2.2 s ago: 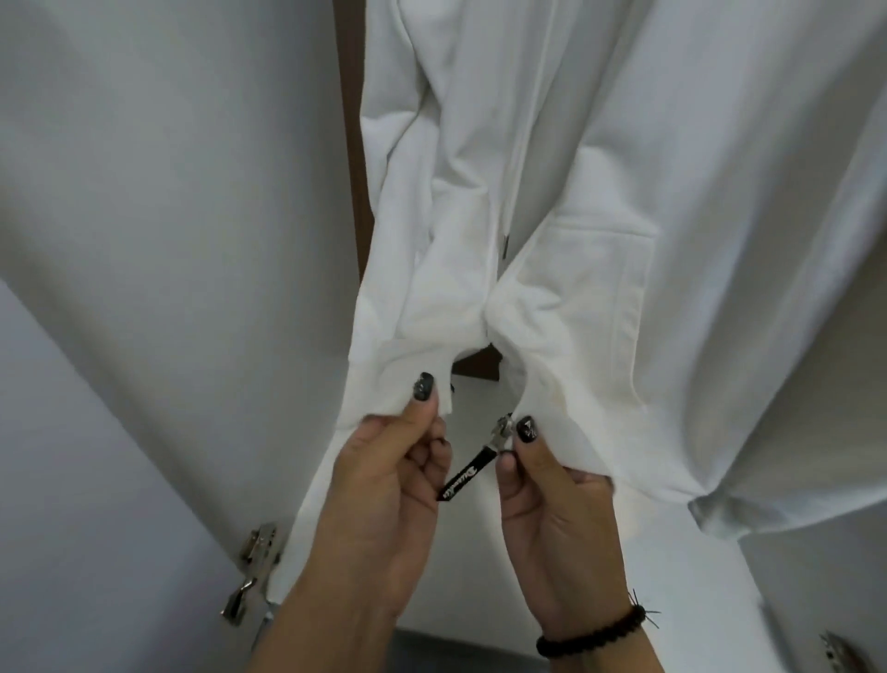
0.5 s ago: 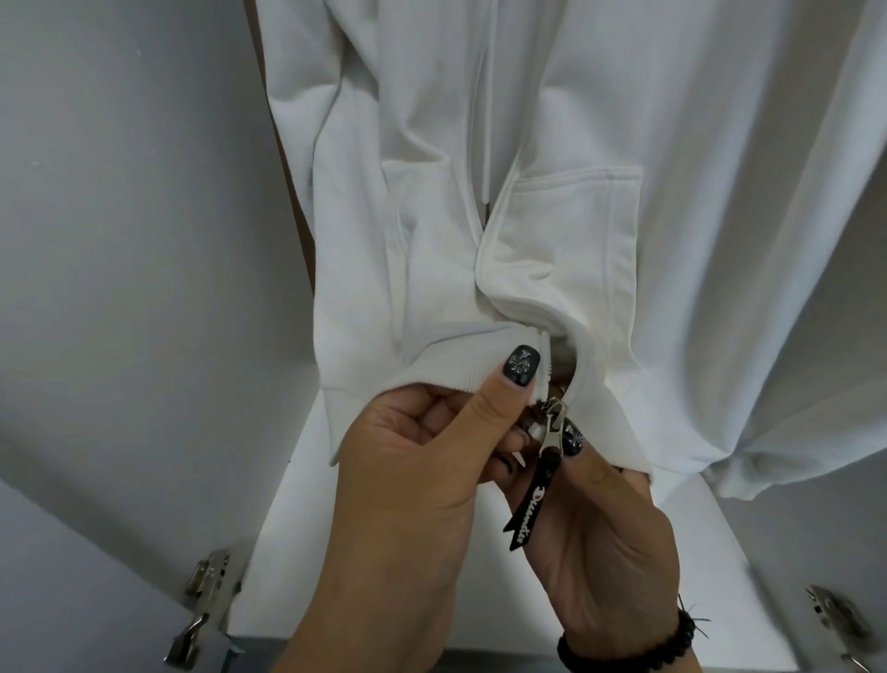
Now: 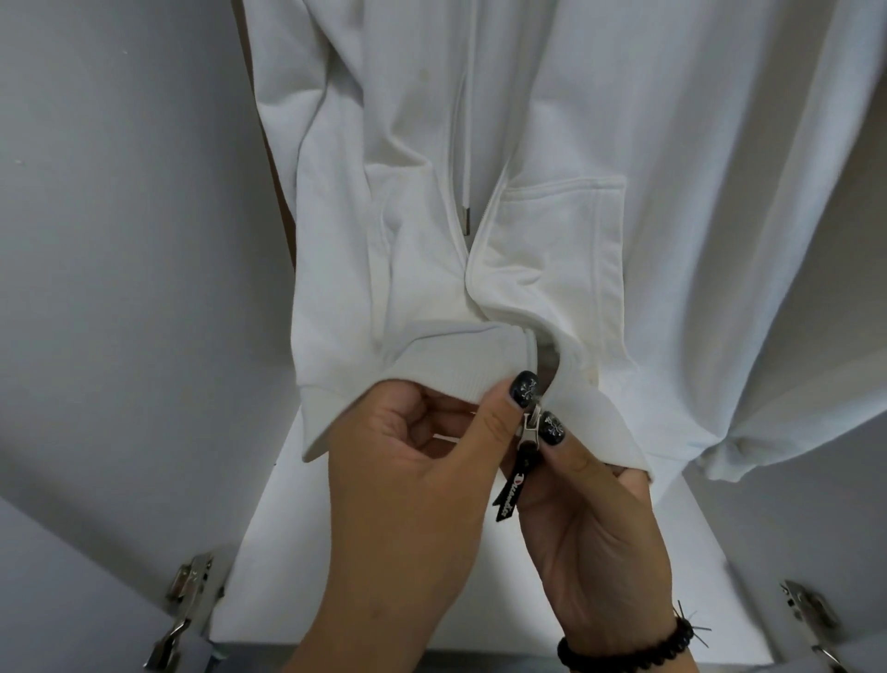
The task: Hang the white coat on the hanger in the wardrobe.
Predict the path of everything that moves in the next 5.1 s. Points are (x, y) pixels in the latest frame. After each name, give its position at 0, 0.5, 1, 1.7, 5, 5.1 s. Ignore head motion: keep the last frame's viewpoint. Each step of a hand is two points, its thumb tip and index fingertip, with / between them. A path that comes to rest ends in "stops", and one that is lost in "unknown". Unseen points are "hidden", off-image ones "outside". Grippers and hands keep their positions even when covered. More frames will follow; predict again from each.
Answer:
white zip hoodie with red stripes: (541, 208) (577, 221) (577, 244) (548, 229) outside outside
right hand: (548, 436)/(527, 348) (582, 426)/(552, 360) (580, 428)/(558, 365) (477, 455)/(469, 477) unknown

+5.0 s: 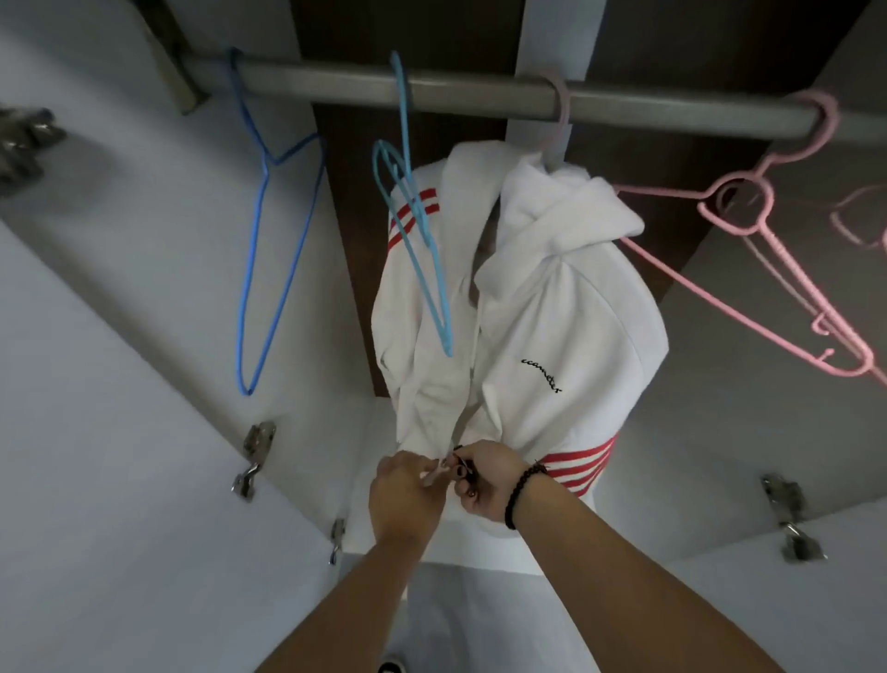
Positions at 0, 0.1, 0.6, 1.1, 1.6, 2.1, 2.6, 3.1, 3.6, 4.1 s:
white zip hoodie with red stripes: (513, 340) (512, 343) (495, 356) (488, 335) (493, 348) (490, 350) (490, 358) (483, 367) (472, 360) (470, 305)
left hand: (440, 473)/(437, 484) (436, 480)/(431, 494) (394, 519)/(378, 535) (450, 458)/(415, 471) (452, 447)/(433, 437) (454, 443)/(401, 456) (454, 443)/(442, 461) (461, 452)/(412, 459) (458, 441)/(430, 449) (545, 310)/(536, 258)
right hand: (461, 467)/(455, 469) (455, 478)/(449, 480) (463, 443)/(459, 439) (460, 436)/(454, 436) (448, 440)/(444, 456) (466, 377)/(472, 399) (432, 420)/(436, 432) (523, 359)/(503, 355) (522, 291)/(502, 290) (611, 243)/(599, 226)

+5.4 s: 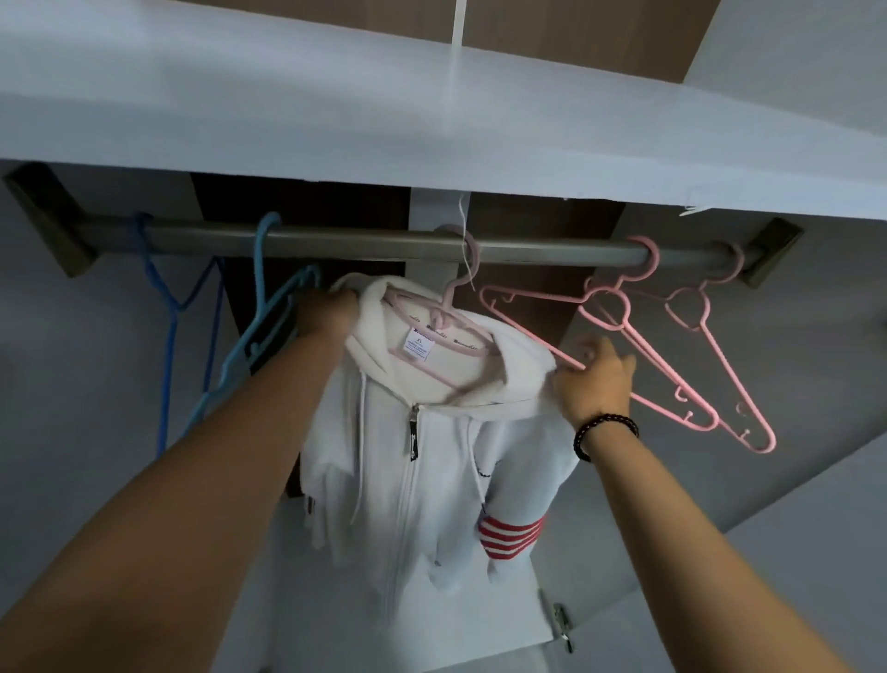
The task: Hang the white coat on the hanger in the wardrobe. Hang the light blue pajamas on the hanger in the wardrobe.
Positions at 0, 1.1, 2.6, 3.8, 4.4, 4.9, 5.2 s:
white zip hoodie with red stripes: (437, 437) (496, 508) outside hidden hidden hidden hidden
dusty pink plastic hanger: (446, 316) (506, 320) (732, 634) hidden hidden hidden hidden
left hand: (342, 300)/(338, 303) (458, 348)/(454, 319) outside unknown
right hand: (564, 371)/(566, 345) (511, 373)/(527, 363) outside unknown

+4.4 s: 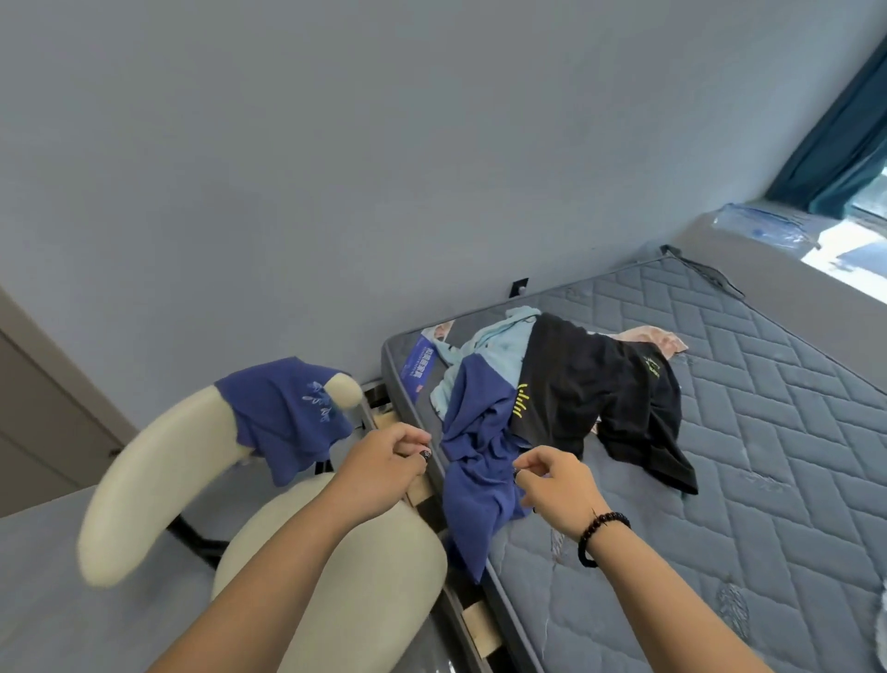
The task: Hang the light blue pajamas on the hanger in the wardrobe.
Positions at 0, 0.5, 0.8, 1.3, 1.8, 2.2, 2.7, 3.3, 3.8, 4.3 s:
light blue fleece pajamas: (492, 347) (492, 347) (492, 347) (499, 338) (499, 331) (526, 312) (559, 266) (597, 209) (540, 165) (411, 198)
left hand: (421, 458)/(434, 436) (439, 354)/(446, 344) (444, 332)/(452, 320) (427, 345)/(433, 335) (429, 346)/(436, 340) (490, 299)/(499, 294) (538, 250)/(540, 237) (580, 185)/(605, 153) (541, 140)/(529, 155) (371, 23)/(379, 55)
right hand: (523, 473)/(514, 471) (508, 372)/(504, 371) (497, 346)/(492, 345) (468, 340)/(481, 347) (481, 322)/(474, 325) (559, 262)/(552, 264) (631, 138)/(628, 142) outside outside outside

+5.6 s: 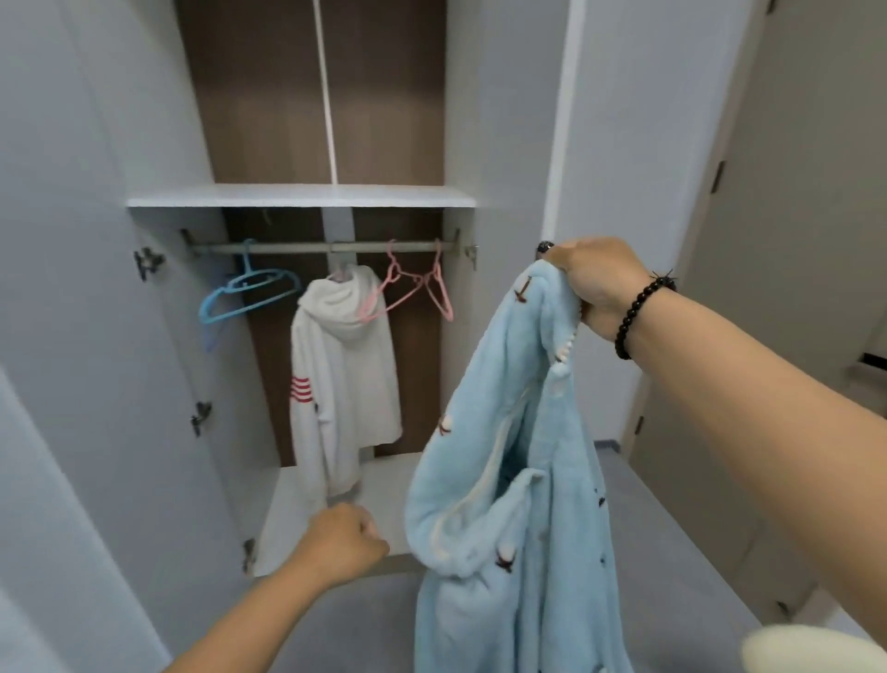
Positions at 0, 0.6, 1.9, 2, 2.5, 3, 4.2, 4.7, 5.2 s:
white zip hoodie with red stripes: (344, 375) (344, 375) (335, 337) (330, 338) (334, 335) (340, 332) (307, 262) stops
light blue fleece pajamas: (520, 500) (350, 431) (268, 347) (259, 342) (246, 333) (249, 329) (232, 344) (269, 339) (265, 357)
light blue plastic hanger: (249, 289) (249, 289) (249, 289) (249, 289) (249, 289) (249, 289) (288, 284) (322, 289) (342, 315)
dusty pink plastic hanger: (340, 273) (340, 273) (330, 265) (332, 265) (340, 270) (358, 267) stops
left hand: (387, 547)/(370, 558) (325, 490)/(332, 492) (240, 295)/(254, 307) (230, 292)/(244, 305) (228, 287)/(240, 300) (231, 283)/(243, 291) (222, 298)/(235, 303) (258, 292)/(268, 306) (254, 297)/(255, 305)
right hand: (538, 261)/(546, 263) (382, 245)/(370, 246) (303, 283)/(316, 280) (303, 279)/(329, 269) (330, 289)/(344, 280) (349, 283)/(358, 279) (287, 268)/(286, 269) (317, 271)/(320, 271) (346, 298)/(345, 301)

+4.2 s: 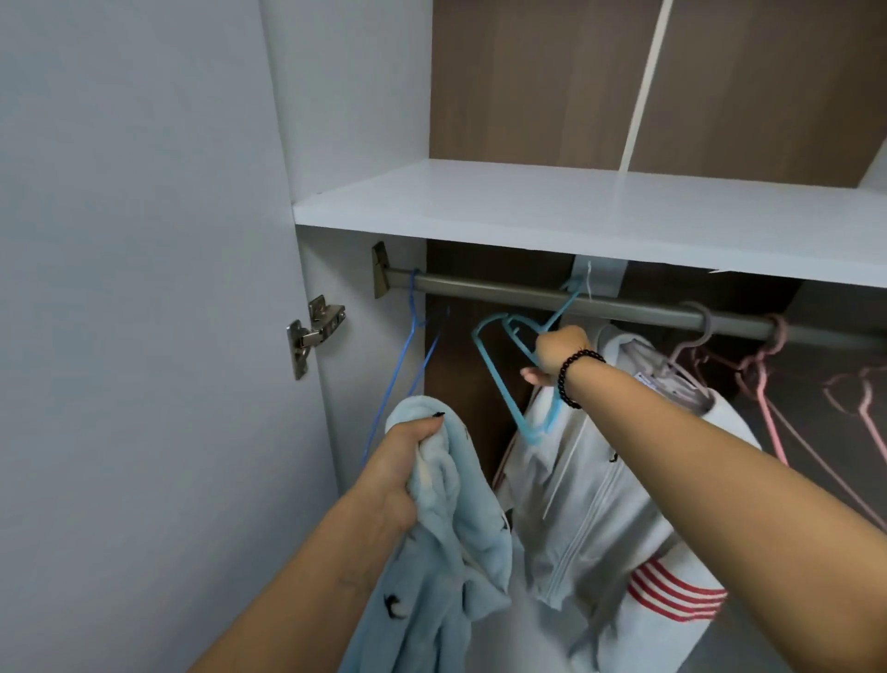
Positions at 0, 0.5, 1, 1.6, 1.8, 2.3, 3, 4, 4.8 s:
light blue fleece pajamas: (437, 548) (509, 541) (482, 550) (490, 535) (481, 539) (509, 568) (501, 590) (568, 576) (554, 566)
light blue plastic hanger: (527, 364) (597, 398) (650, 483) (566, 522) (566, 521) (611, 511) (602, 424) (544, 464) (569, 514)
left hand: (429, 421)/(451, 435) (499, 419)/(508, 442) (479, 408)/(474, 416) (561, 391)/(529, 388) (538, 396)/(524, 381) (566, 453)/(529, 440) (531, 422)/(501, 456) (460, 497)/(427, 530) (503, 504)/(465, 527)
right hand: (543, 348)/(539, 346) (614, 377)/(619, 375) (695, 479)/(691, 485) (592, 529)/(562, 527) (558, 511)/(573, 545) (618, 496)/(622, 509) (545, 562)/(545, 580) (731, 432)/(718, 430) (696, 446)/(715, 463)

